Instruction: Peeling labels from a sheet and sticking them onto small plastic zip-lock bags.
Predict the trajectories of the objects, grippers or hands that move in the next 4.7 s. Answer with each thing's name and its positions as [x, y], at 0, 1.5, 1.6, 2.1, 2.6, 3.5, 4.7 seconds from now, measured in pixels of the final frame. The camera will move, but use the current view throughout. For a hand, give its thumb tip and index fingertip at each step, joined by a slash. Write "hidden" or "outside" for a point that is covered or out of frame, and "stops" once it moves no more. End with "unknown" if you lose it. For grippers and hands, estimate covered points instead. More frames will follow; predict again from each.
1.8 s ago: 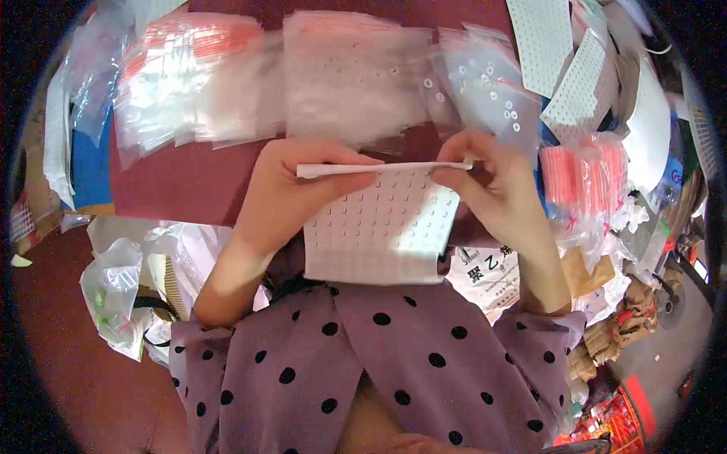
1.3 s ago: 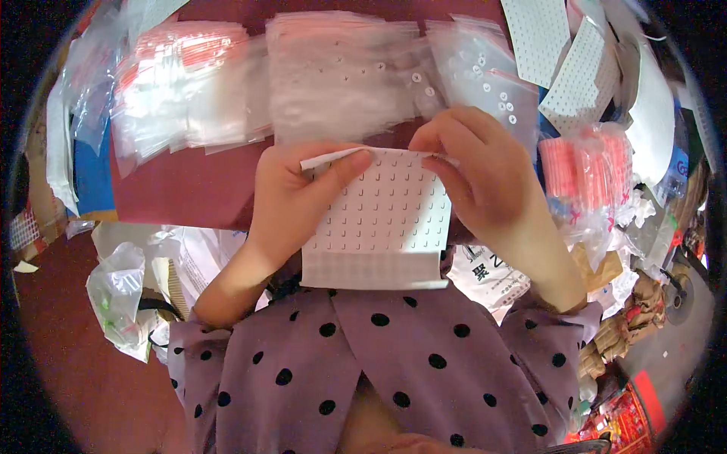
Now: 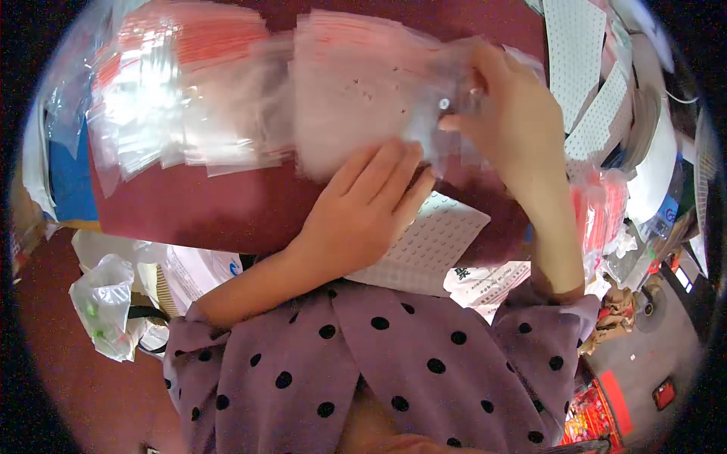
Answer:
white label sheet printed with J letters: [423, 245] [428, 246] [426, 243] [405, 268] [420, 246] [428, 241] [425, 238]
left hand: [399, 206]/[424, 172] [388, 214]/[413, 181] [384, 230]/[412, 197] [383, 203]/[395, 218] [389, 215]/[405, 190] [394, 206]/[416, 170] [376, 208]/[410, 173]
right hand: [458, 117]/[470, 77] [463, 112]/[476, 90] [458, 140]/[469, 112] [422, 216]/[413, 196] [452, 169]/[453, 130] [438, 115]/[444, 86] [430, 129]/[448, 113]

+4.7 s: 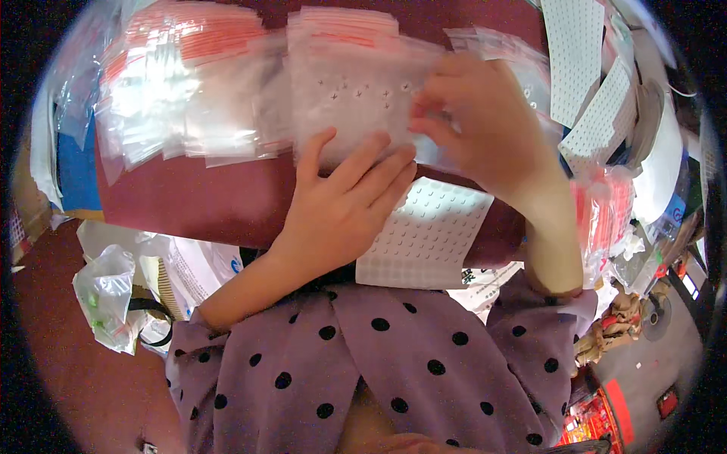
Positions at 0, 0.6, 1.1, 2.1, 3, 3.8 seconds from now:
white label sheet printed with J letters: [423, 234] [402, 261] [401, 260] [432, 240] [403, 258] [397, 270]
left hand: [374, 202]/[407, 167] [388, 216]/[396, 210] [374, 210]/[384, 215] [410, 201]/[411, 182] [350, 203]/[335, 200] [396, 210]/[400, 197]
right hand: [427, 122]/[444, 105] [411, 212]/[406, 196] [407, 229]/[391, 194] [470, 82]/[487, 50] [452, 215]/[461, 200] [463, 219]/[461, 208]

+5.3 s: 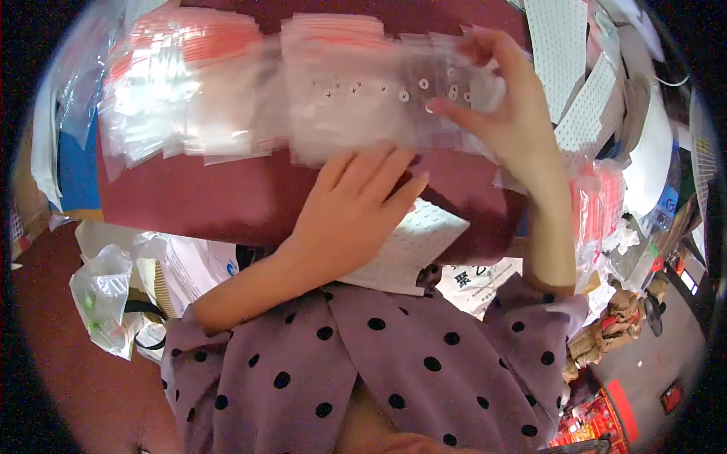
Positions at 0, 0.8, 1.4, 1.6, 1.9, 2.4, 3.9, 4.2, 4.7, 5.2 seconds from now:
white label sheet printed with J letters: [407, 245] [402, 242] [403, 238] [403, 238] [403, 238] [386, 235] [409, 230] stops
left hand: [384, 204]/[410, 172] [387, 201]/[412, 168] [380, 193]/[404, 163] [381, 192]/[400, 162] [381, 195]/[397, 163] [365, 206]/[372, 183] [377, 196]/[398, 159] [377, 195]/[392, 160] [379, 195]/[396, 156] [384, 194]/[402, 159]
right hand: [451, 101]/[464, 51] [424, 92]/[415, 61] [434, 119]/[436, 94] [439, 116]/[439, 97] [444, 114]/[447, 87] [424, 138]/[425, 117] [418, 101]/[404, 71] [428, 98]/[414, 55] [409, 96]/[403, 66] [414, 103]/[423, 91]

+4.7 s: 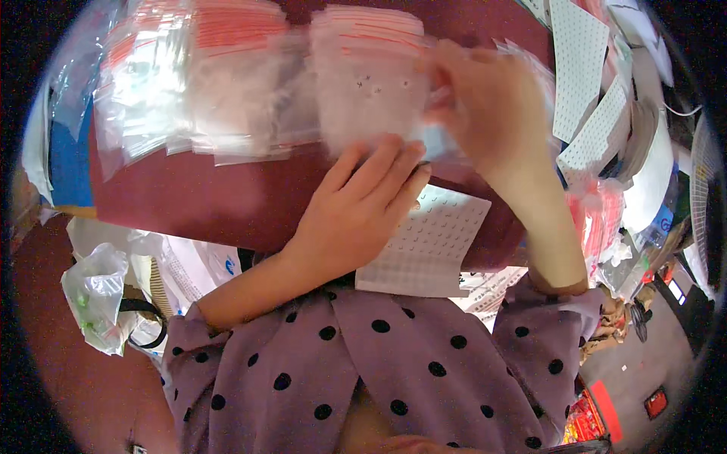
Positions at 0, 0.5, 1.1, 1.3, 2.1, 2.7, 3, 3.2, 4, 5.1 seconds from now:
white label sheet printed with J letters: [423, 241] [424, 239] [424, 237] [424, 235] [425, 267] [412, 283] [427, 243] [427, 240] [427, 226] [409, 259]
left hand: [397, 203]/[419, 167] [401, 203]/[423, 170] [401, 202]/[408, 169] [399, 196]/[407, 165] [408, 211]/[422, 202] [381, 214]/[404, 225] [405, 200]/[440, 171] [403, 195]/[435, 165] [385, 207]/[411, 175] [409, 195]/[420, 179]
right hand: [439, 108]/[438, 78] [442, 116]/[452, 105] [454, 111]/[462, 93] [448, 107]/[468, 96] [432, 206]/[435, 188] [420, 241]/[407, 223] [484, 103]/[504, 73] [459, 131]/[467, 94] [464, 201]/[477, 147] [473, 198]/[474, 186]

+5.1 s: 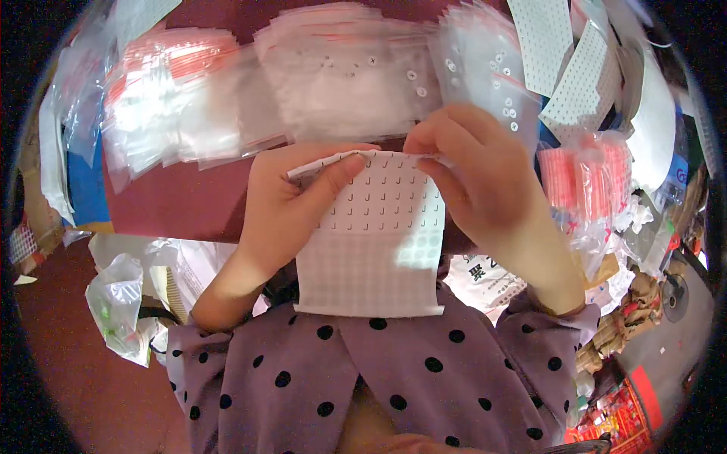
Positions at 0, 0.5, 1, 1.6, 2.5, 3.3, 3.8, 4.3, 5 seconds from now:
white label sheet printed with J letters: [371, 232] [357, 243] [354, 235] [350, 247] [390, 223] [390, 223] [374, 218] [362, 240] [402, 201]
left hand: [359, 167]/[373, 151] [336, 172]/[351, 160] [332, 167]/[344, 154] [338, 178]/[350, 169] [373, 177]/[392, 137] [374, 175]/[398, 136] [359, 169]/[372, 168] [328, 165]/[358, 178] [372, 160]/[397, 120]
right hand: [433, 161]/[425, 146] [433, 168]/[425, 132] [427, 156]/[423, 125] [402, 178]/[393, 161] [394, 80]/[369, 32] [394, 95]/[404, 70] [394, 162]/[372, 140] [385, 208]/[353, 179] [400, 74]/[388, 37]

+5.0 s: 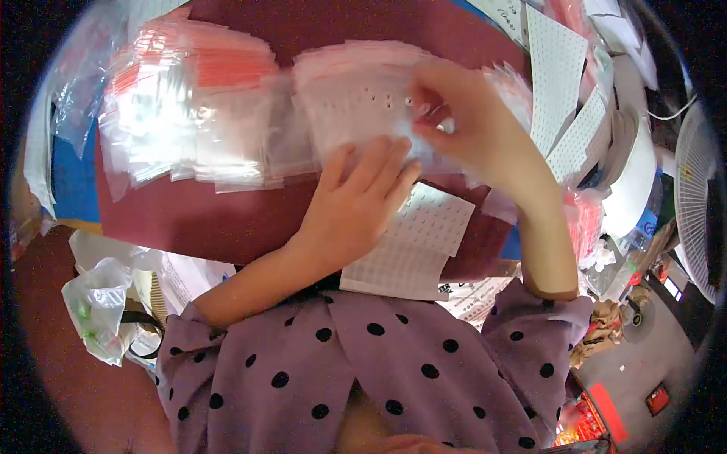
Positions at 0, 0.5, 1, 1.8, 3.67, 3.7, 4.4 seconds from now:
white label sheet printed with J letters: [407, 241] [407, 242] [410, 241] [389, 276] [384, 281] [382, 281] [394, 267]
left hand: [382, 198]/[413, 167] [384, 200]/[413, 171] [382, 203]/[406, 177] [376, 222]/[382, 219] [387, 222]/[397, 204] [384, 220]/[393, 203] [395, 222]/[413, 191]
right hand: [425, 126]/[424, 90] [419, 116]/[423, 81] [440, 116]/[448, 108] [408, 224]/[396, 218] [446, 219]/[444, 207] [444, 220]/[443, 208] [460, 125]/[474, 92]

